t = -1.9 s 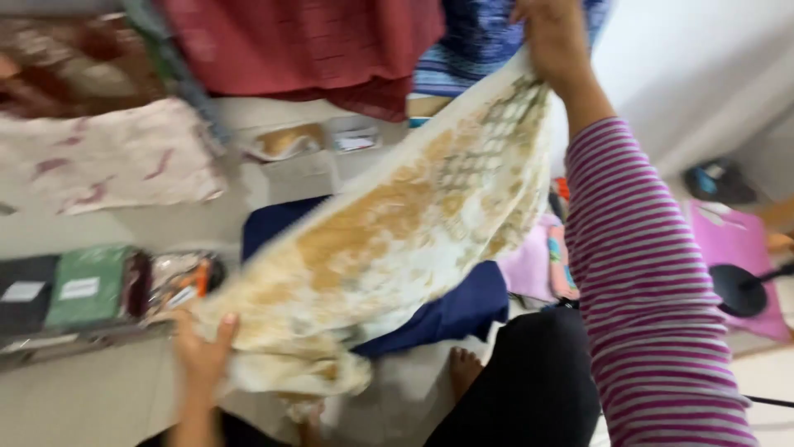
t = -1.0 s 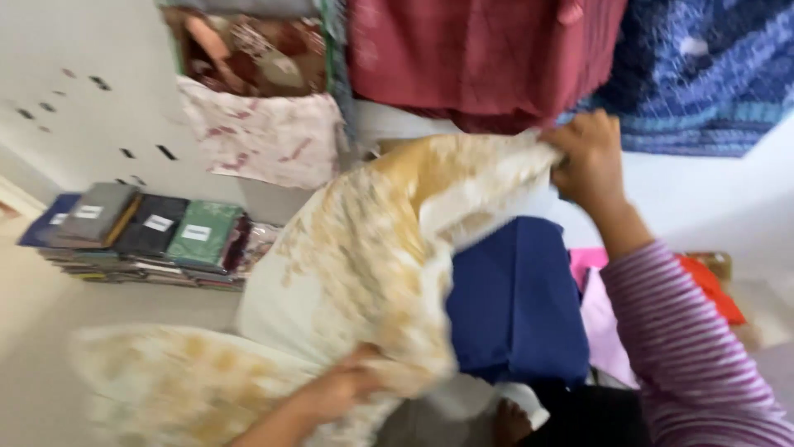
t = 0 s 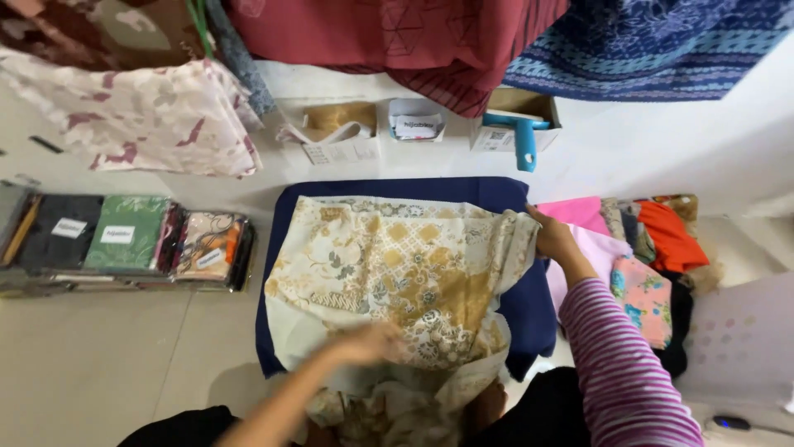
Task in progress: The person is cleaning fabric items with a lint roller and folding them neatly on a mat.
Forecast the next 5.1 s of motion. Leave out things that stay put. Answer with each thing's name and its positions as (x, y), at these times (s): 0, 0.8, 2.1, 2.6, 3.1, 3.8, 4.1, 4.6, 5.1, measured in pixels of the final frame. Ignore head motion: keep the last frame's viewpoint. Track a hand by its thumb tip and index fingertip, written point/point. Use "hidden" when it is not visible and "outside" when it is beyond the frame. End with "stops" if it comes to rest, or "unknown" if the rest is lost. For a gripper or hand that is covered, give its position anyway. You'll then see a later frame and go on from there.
cream and gold floral scarf: (397, 292) (391, 277) (377, 288) (375, 290) (370, 288) (366, 285) (369, 285) (364, 284) (383, 321)
left hand: (401, 353)/(407, 347) (289, 205)/(287, 209) (241, 235)/(231, 244) (204, 234)/(215, 245) (216, 259)/(213, 260) (205, 263)/(205, 266) (201, 266)/(203, 267) (180, 250)/(187, 249) (172, 226)/(165, 236)
right hand: (547, 238)/(527, 207) (519, 226)/(541, 209) (482, 219)/(495, 213) (481, 205)/(480, 206) (459, 202)/(456, 203) (463, 197)/(469, 194) (463, 197)/(465, 195) (492, 183)/(489, 179) (652, 185)/(650, 181)

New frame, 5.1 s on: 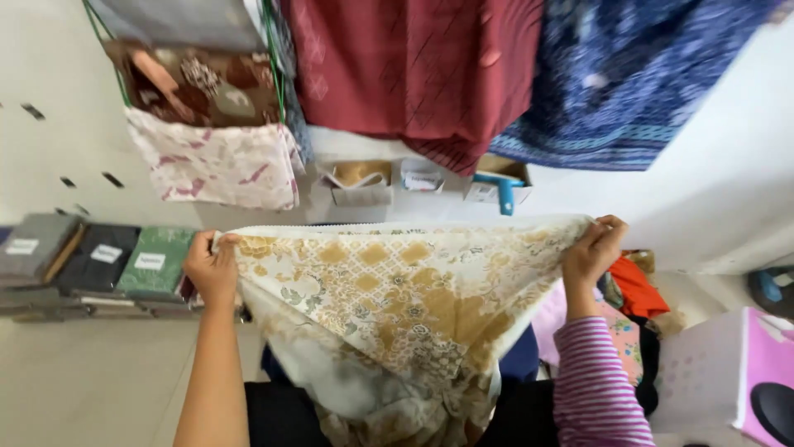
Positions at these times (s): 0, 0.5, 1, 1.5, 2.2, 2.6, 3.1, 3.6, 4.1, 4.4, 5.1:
cream and gold floral scarf: (397, 317) (464, 290) (484, 276) (471, 265) (454, 355) (405, 318) (399, 297) (397, 299) (391, 312) stops
left hand: (238, 229)/(226, 239) (172, 161)/(173, 172) (204, 137)/(198, 141) (117, 140)/(108, 142) (109, 285)/(118, 296) (252, 224)/(241, 227) (287, 227)/(273, 228) (293, 230)/(290, 224) (266, 273)/(257, 283) (252, 363)/(256, 361) (267, 353)/(262, 354)
right hand: (602, 221)/(600, 217) outside outside outside outside (582, 248)/(583, 241) (519, 244)/(529, 227) (518, 239)/(520, 239) (542, 279)/(537, 277) (542, 349)/(544, 358) (525, 354)/(537, 362)

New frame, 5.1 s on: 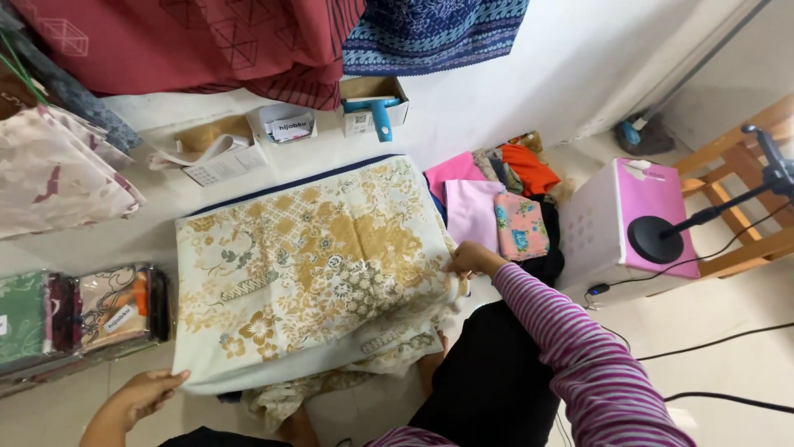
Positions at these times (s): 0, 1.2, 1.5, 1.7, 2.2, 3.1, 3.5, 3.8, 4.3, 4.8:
cream and gold floral scarf: (316, 273) (321, 279) (324, 280) (323, 278) (322, 285) (329, 289) (322, 275) (318, 279) (316, 279) (312, 276)
left hand: (189, 376)/(185, 378) (199, 381)/(199, 394) (205, 384)/(210, 388) (205, 384)/(207, 392) (191, 386)/(186, 400) (195, 301)/(186, 302) (178, 240)/(167, 251) (168, 234)/(159, 242) (173, 239)/(162, 247) (172, 248)/(165, 252)
right hand: (445, 272)/(457, 275) (475, 270)/(473, 265) (470, 274)/(476, 277) (469, 268)/(471, 271) (474, 267)/(476, 268) (424, 223)/(430, 228) (395, 171)/(406, 164) (402, 161)/(402, 160) (396, 171)/(406, 174) (406, 173)/(402, 168)

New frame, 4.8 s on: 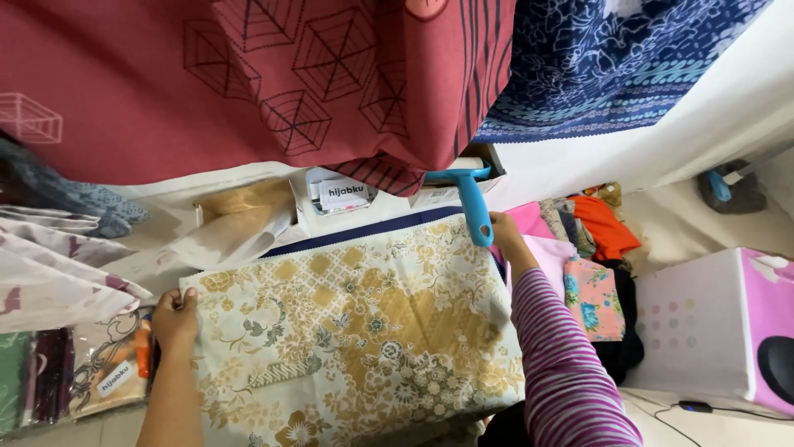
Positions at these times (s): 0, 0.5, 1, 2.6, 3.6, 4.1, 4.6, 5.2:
cream and gold floral scarf: (354, 338) (354, 337) (355, 338) (360, 337) (350, 365) stops
blue lint roller: (469, 191) (469, 191) (469, 191) (469, 191) (473, 272) (278, 422) (511, 309) (366, 300)
left hand: (193, 292)/(185, 294) (194, 293)/(190, 296) (192, 292)/(191, 296) (241, 336)/(227, 307) (196, 434)/(187, 395) (258, 432)/(246, 381) (229, 410)/(218, 380) (240, 358)/(225, 333)
right hand: (479, 230)/(474, 221) (483, 232)/(475, 215) (478, 228)/(474, 224) (438, 257)/(441, 229) (512, 321)/(507, 294) (312, 414)/(287, 413) (539, 313)/(517, 304) (390, 298)/(375, 290)

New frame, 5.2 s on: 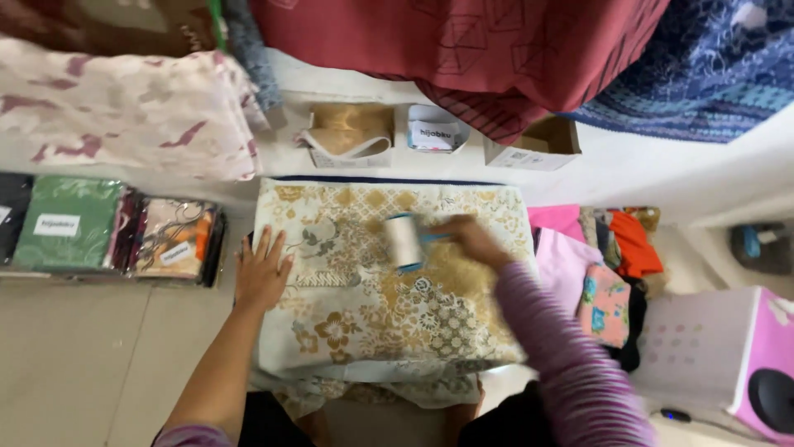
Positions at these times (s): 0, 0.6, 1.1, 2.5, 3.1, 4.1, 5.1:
blue lint roller: (413, 241) (388, 225) (522, 228) (552, 162) stops
left hand: (291, 259)/(283, 235) (291, 262)/(283, 237) (289, 264)/(281, 236) (257, 351)/(246, 356) (245, 368)/(244, 370) (237, 394)/(240, 367) (208, 186)/(206, 186)
right hand: (437, 242)/(425, 233) (417, 223)/(403, 215) (551, 234)/(535, 222) (563, 344)/(558, 335) (559, 362)/(560, 359) (554, 385)/(542, 378) (588, 214)/(588, 202)

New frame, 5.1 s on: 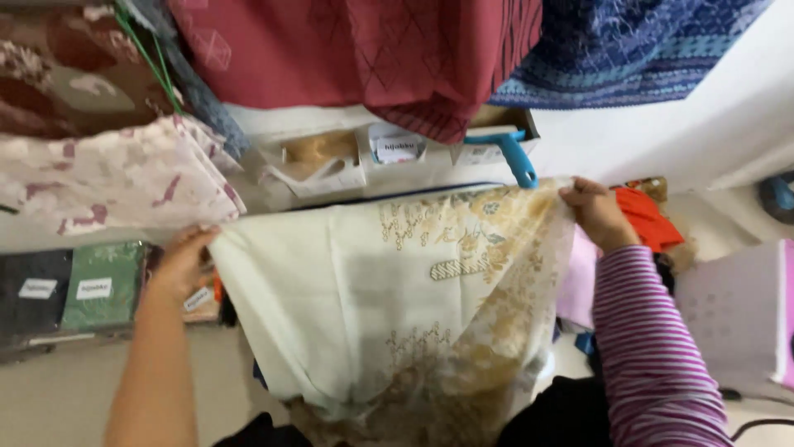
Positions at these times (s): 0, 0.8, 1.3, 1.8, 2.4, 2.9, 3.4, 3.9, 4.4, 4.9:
left hand: (214, 233)/(213, 234) (262, 234)/(250, 228) (260, 344)/(256, 346) (296, 392)/(285, 388) (301, 404)/(297, 412) (272, 402)/(274, 411) (257, 401)/(254, 412) (278, 386)/(271, 395) (269, 379)/(267, 386) (271, 390)/(255, 403)
right hand: (567, 195)/(566, 183) (517, 205)/(522, 200) (565, 300)/(561, 302) (525, 367)/(529, 358) (513, 373)/(506, 360) (523, 350)/(511, 339) (578, 394)/(580, 392) (553, 342)/(560, 340) (561, 337)/(564, 340) (586, 347)/(587, 344)

